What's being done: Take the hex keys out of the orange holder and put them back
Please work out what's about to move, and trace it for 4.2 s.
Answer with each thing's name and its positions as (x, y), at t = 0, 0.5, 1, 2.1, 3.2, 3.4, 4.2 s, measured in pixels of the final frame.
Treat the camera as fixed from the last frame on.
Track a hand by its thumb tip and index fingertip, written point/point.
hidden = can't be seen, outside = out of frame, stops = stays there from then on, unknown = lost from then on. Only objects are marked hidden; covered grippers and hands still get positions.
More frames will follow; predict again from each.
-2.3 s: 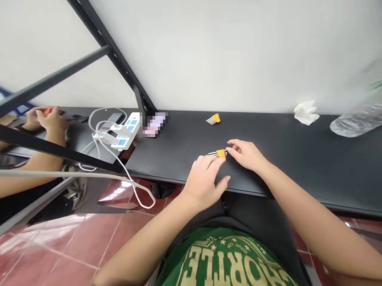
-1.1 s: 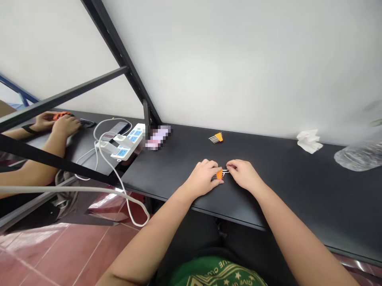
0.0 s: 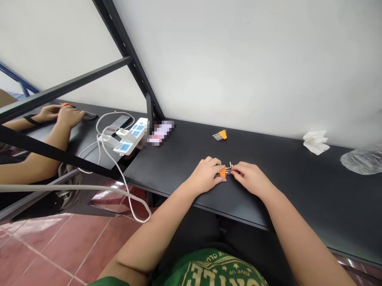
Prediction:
right hand: (234, 171)/(232, 174) (234, 167)/(234, 171) (236, 166)/(232, 166) (237, 175)/(237, 179) (243, 172)/(240, 173) (246, 173)/(243, 172) (247, 177)/(246, 180)

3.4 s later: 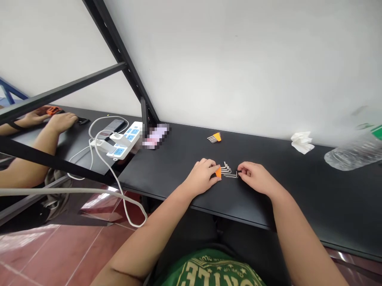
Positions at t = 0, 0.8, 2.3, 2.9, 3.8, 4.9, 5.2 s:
orange hex key holder: (218, 172) (218, 173) (215, 171) (203, 168) stops
largest silver hex key: (224, 167) (224, 167) (221, 167) (224, 164) (223, 163) (215, 164) (215, 165)
left hand: (219, 178)/(221, 167) (220, 179)/(221, 167) (215, 176)/(218, 169) (204, 173)/(207, 164) stops
right hand: (240, 174)/(238, 173) (241, 178)/(240, 181) (225, 179)/(222, 165) (235, 174)/(230, 163) (230, 162)/(228, 164) (224, 166)/(221, 169) (224, 166)/(221, 170)

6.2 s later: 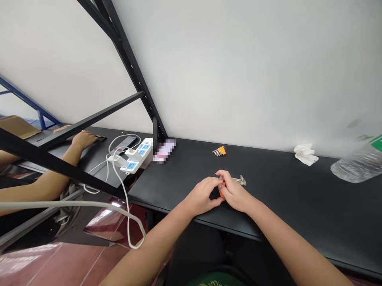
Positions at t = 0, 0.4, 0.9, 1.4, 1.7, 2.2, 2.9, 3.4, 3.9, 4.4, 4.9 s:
orange hex key holder: (221, 191) (220, 186) (215, 182) (213, 180) (214, 181) (216, 182) (215, 181) (212, 179) (213, 180) (216, 183) (213, 180)
largest silver hex key: (220, 180) (220, 178) (215, 172) (213, 172) (213, 172) (217, 174) (215, 171) stops
large silver hex key: hidden hidden (230, 177) (230, 176) (219, 177) (220, 179) (217, 174) (212, 173) (213, 173) (216, 175) hidden
medium-large silver hex key: hidden hidden hidden (236, 184) hidden hidden hidden (231, 180) (217, 178) (220, 179) (215, 177)
left hand: (222, 197)/(224, 183) (220, 192)/(222, 182) (218, 189)/(217, 174) (216, 187)/(214, 174) (217, 187)/(215, 174) (219, 191)/(218, 182) (218, 187)/(215, 176) (214, 185)/(212, 175) (215, 186)/(214, 176) (219, 190)/(215, 181) (217, 187)/(215, 180)
right hand: (220, 184)/(216, 176) (219, 177)/(221, 178) (232, 177)/(231, 178) (232, 176)/(234, 178) (222, 176)/(223, 180) (218, 182)/(213, 171) (221, 172)/(224, 180) (236, 181)/(235, 183) (221, 179)/(221, 183) (223, 179)/(223, 181) (218, 180)/(211, 163)

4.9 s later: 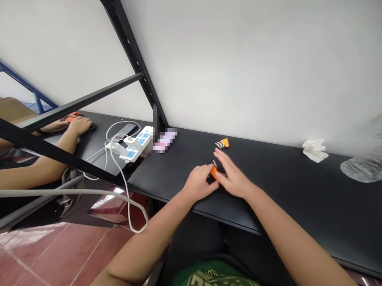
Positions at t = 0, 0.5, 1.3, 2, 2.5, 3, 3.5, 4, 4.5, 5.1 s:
orange hex key holder: (214, 172) (208, 167) (214, 174) (214, 174) (217, 178) (214, 174) stops
largest silver hex key: (214, 164) (206, 158) (215, 165) (213, 164) (217, 166) (214, 164) stops
medium-large silver hex key: (217, 170) (208, 162) hidden hidden hidden hidden hidden hidden hidden hidden
medium silver hex key: hidden (218, 176) (221, 172) (216, 170) (218, 171) (215, 168) hidden hidden hidden hidden
medium silver hex key: hidden hidden hidden hidden hidden (236, 175) (231, 172) (221, 171) (219, 171) (217, 170)
left hand: (218, 180)/(216, 172) (211, 173)/(208, 163) (216, 180)/(216, 168) (217, 180)/(214, 174) (218, 182)/(217, 174) (217, 180)/(215, 170) (217, 180)/(215, 170) (217, 180)/(215, 169) (217, 180)/(215, 174) (217, 179)/(214, 169)
right hand: (219, 173)/(213, 155) (225, 177)/(225, 180) (219, 170)/(223, 170) (214, 168)/(222, 174) (215, 173)/(222, 177) (245, 177)/(244, 179) (237, 175)/(237, 177) (226, 173)/(225, 176) (217, 173)/(217, 170) (221, 170)/(222, 174)

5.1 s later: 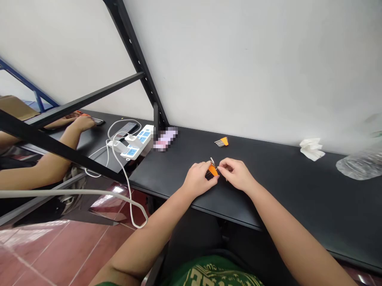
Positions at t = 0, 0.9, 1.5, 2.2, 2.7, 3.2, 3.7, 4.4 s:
small silver hex key: (237, 178) (237, 178) (232, 173) (220, 172) (221, 173) (215, 169) (217, 169) (214, 166)
right hand: (220, 168)/(221, 171) (232, 168)/(230, 169) (234, 174)/(234, 174) (227, 173)/(226, 177) (224, 171)/(221, 174) (218, 167)/(215, 153) (222, 163)/(215, 152) (217, 169)/(209, 165)

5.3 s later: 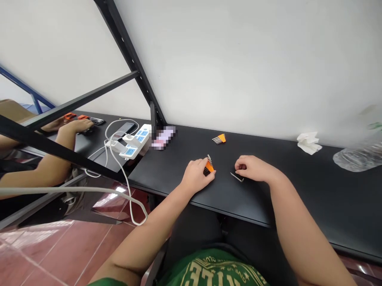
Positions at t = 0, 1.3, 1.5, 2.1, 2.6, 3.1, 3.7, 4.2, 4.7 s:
thin silver hex key: (237, 175) (221, 167) (218, 170) (217, 170) (217, 171) (209, 163) (211, 167) hidden hidden
smallest silver hex key: (237, 178) hidden hidden hidden hidden hidden (233, 182) (219, 175) (219, 174)
right hand: (238, 171)/(238, 172) (228, 171)/(227, 172) (224, 173)/(224, 174) (224, 171)/(225, 175) (221, 170)/(218, 174) (210, 165)/(204, 156) (242, 184)/(242, 187) (225, 177)/(226, 181) (226, 177)/(227, 181)

